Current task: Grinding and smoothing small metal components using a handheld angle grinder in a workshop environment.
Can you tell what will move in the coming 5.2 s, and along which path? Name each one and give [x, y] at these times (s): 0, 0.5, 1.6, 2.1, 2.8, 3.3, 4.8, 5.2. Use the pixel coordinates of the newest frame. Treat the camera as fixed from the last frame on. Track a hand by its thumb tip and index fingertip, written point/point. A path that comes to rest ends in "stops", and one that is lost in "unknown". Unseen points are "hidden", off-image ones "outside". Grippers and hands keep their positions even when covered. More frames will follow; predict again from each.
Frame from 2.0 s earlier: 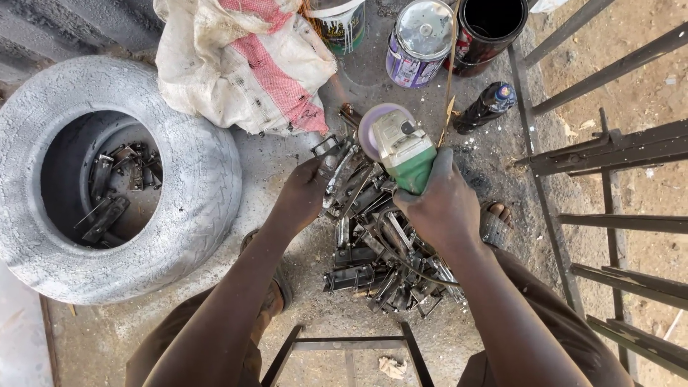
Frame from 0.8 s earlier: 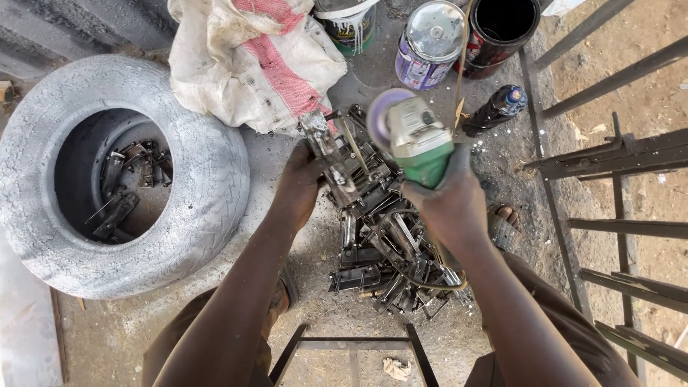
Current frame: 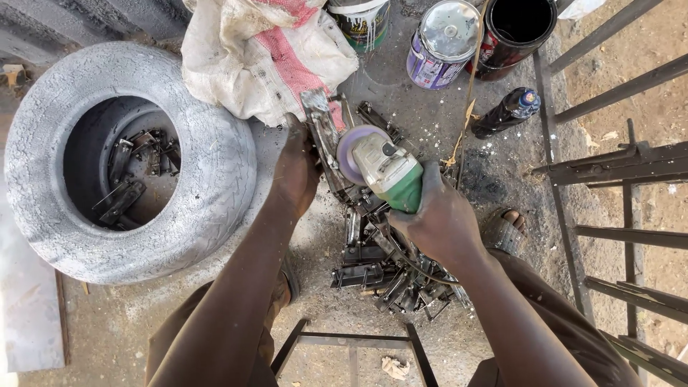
green angle grinder: [400, 187] [396, 207] [429, 164] [421, 163] [411, 180] [404, 205] [391, 181] [412, 191]
metal latch plate with bolt: [326, 142] [300, 116] [342, 165] [347, 172] [334, 158] [294, 126] [323, 160] [320, 160]
left hand: [301, 119]/[316, 118] [289, 112]/[292, 110] [328, 122]/[336, 128] [332, 135]/[350, 148] [314, 121]/[336, 125] [260, 102]/[289, 100] [305, 124]/[316, 134] [309, 116]/[324, 126]
right hand: [394, 215]/[415, 174] [394, 238]/[411, 195] [410, 192]/[443, 156] [407, 189]/[442, 156] [396, 206]/[423, 166] [398, 238]/[405, 196] [381, 202]/[378, 175] [395, 226]/[404, 184]

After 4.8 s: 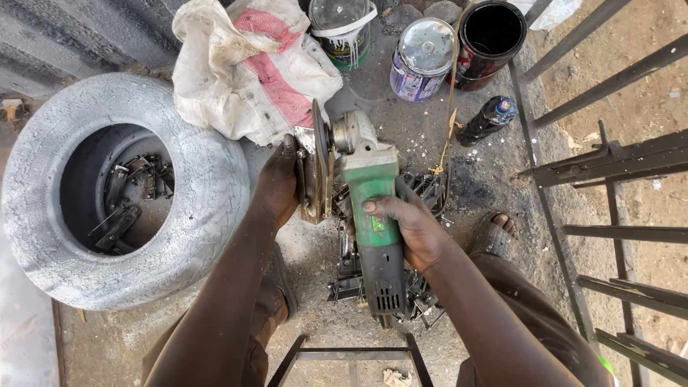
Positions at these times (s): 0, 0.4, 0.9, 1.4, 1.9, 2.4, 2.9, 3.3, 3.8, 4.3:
green angle grinder: [372, 191] [394, 201] [381, 208] [394, 199] [390, 199] [376, 216] [379, 212] [387, 201] [362, 226] [359, 217]
metal latch plate with bolt: [311, 175] [307, 175] [299, 181] [306, 184] [309, 191] [299, 188] [302, 185] [292, 157] [281, 153] [276, 153]
left hand: [291, 142]/[303, 151] [294, 135]/[309, 143] [294, 133]/[308, 143] [303, 141]/[319, 149] [309, 144]/[322, 151] [292, 156]/[307, 152] [277, 151]/[294, 147] [259, 128]/[282, 138] [240, 117]/[265, 129] [230, 130]/[259, 125]
right hand: [362, 212]/[361, 186] [379, 234]/[387, 194] [362, 237]/[372, 200] [376, 230]/[384, 202] [370, 229]/[380, 199] [362, 246]/[372, 198] [368, 242]/[379, 196] [370, 228]/[388, 191] [357, 254]/[360, 236] [352, 245]/[351, 229]

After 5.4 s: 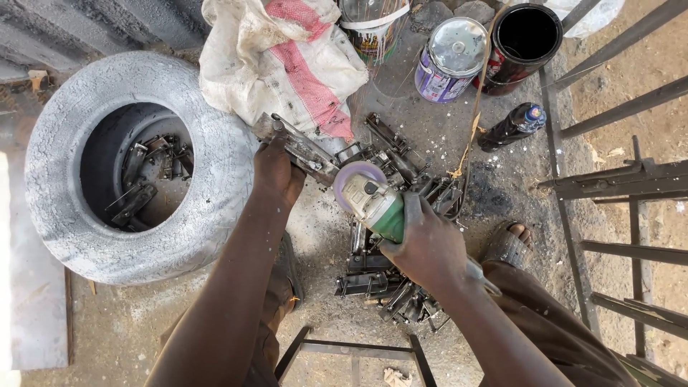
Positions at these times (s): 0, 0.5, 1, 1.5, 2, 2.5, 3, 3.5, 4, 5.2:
green angle grinder: [388, 216] [406, 200] [396, 204] [418, 173] [406, 172] [404, 174] [408, 170] [400, 160] [380, 182] [558, 180]
metal latch plate with bolt: [298, 149] [292, 149] [315, 157] [335, 156] [346, 194] [346, 194] [343, 191] [253, 151] [181, 302] hidden
left hand: [284, 124]/[282, 125] [275, 122]/[286, 125] [300, 130]/[301, 134] [330, 164]/[336, 141] [348, 187]/[355, 172] [349, 187]/[357, 172] [345, 183]/[354, 166] [249, 146]/[252, 147] [173, 290]/[172, 291] [395, 212]/[392, 203]
right hand: [386, 243]/[403, 204] [400, 227]/[424, 195] [394, 230]/[415, 192] [404, 198]/[434, 167] [393, 198]/[427, 164] [392, 199]/[424, 165] [393, 193]/[426, 163] [375, 186]/[411, 142] [363, 208]/[376, 180] [527, 197]/[557, 180]

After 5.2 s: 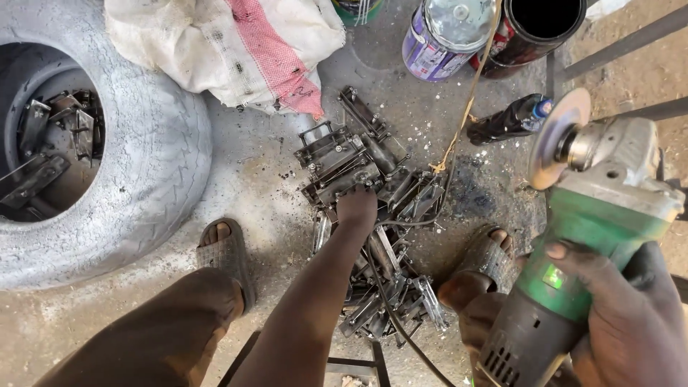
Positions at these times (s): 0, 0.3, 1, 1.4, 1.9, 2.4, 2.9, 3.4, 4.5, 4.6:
green angle grinder: [597, 226] [568, 222] [468, 203] [403, 214] [354, 215] [353, 215] [349, 219] [348, 225] [362, 211] [356, 220]
metal latch plate with bolt: hidden hidden [260, 155] [251, 140] [257, 134] [269, 144] [270, 151] [262, 141] stops
left hand: [368, 211]/[365, 200] [358, 214]/[361, 204] [274, 143]/[263, 134] [225, 100]/[248, 109] [228, 77]/[259, 83] [248, 82]/[274, 92] [249, 85]/[277, 95] [241, 79]/[269, 88] [248, 79]/[277, 91] [242, 79]/[274, 90]
right hand: [551, 245]/[591, 222] [530, 239]/[558, 213] [408, 235]/[452, 209] [350, 238]/[395, 209] [308, 249]/[352, 203] [308, 250]/[347, 201] [309, 254]/[346, 207] [307, 259]/[346, 210] [318, 250]/[360, 200] [314, 256]/[354, 206]

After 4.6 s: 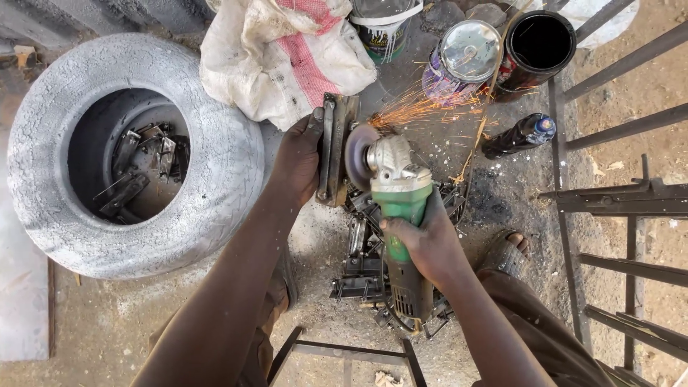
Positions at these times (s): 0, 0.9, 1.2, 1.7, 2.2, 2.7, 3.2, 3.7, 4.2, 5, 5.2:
metal latch plate with bolt: [338, 149] [346, 156] [340, 151] [339, 157] [331, 163] [331, 165] [332, 164] [331, 165] [336, 166] [331, 156] [322, 153]
left hand: [326, 106]/[343, 113] [333, 113]/[349, 119] [327, 109]/[344, 113] [328, 117]/[342, 126] [321, 130]/[331, 135] [328, 131]/[327, 134] [344, 143]/[337, 126] [332, 138]/[338, 133] [325, 141]/[339, 145] [305, 135]/[321, 139] [298, 129]/[314, 132]
right hand: [374, 223]/[399, 193] [377, 220]/[400, 191] [381, 222]/[404, 191] [381, 220]/[407, 181] [390, 227]/[414, 185] [388, 230]/[409, 187] [393, 229]/[412, 186] [390, 227]/[415, 180] [390, 227]/[415, 175] [394, 226]/[423, 177] [391, 225]/[421, 176]

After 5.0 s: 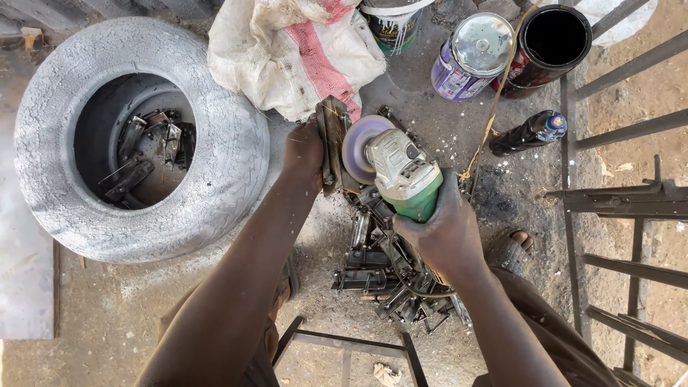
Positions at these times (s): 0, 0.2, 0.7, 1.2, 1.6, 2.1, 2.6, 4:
green angle grinder: [414, 196] [411, 194] [416, 188] [416, 191] [452, 172] [453, 170] [450, 174] [467, 176]
metal latch plate with bolt: [334, 147] [326, 143] [337, 148] [337, 151] [359, 165] [365, 171] [360, 182] [369, 171]
left hand: [308, 125]/[325, 129] [302, 118]/[318, 123] [318, 125]/[327, 130] [333, 121]/[342, 131] [354, 120]/[367, 132] [361, 136]/[372, 147] [364, 145]/[374, 153] [361, 131]/[376, 153]
right hand: [397, 218]/[428, 170] [394, 217]/[426, 169] [400, 219]/[428, 172] [401, 219]/[428, 173] [427, 197]/[466, 159] [430, 197]/[470, 158] [430, 201]/[463, 164] [435, 194]/[472, 167]

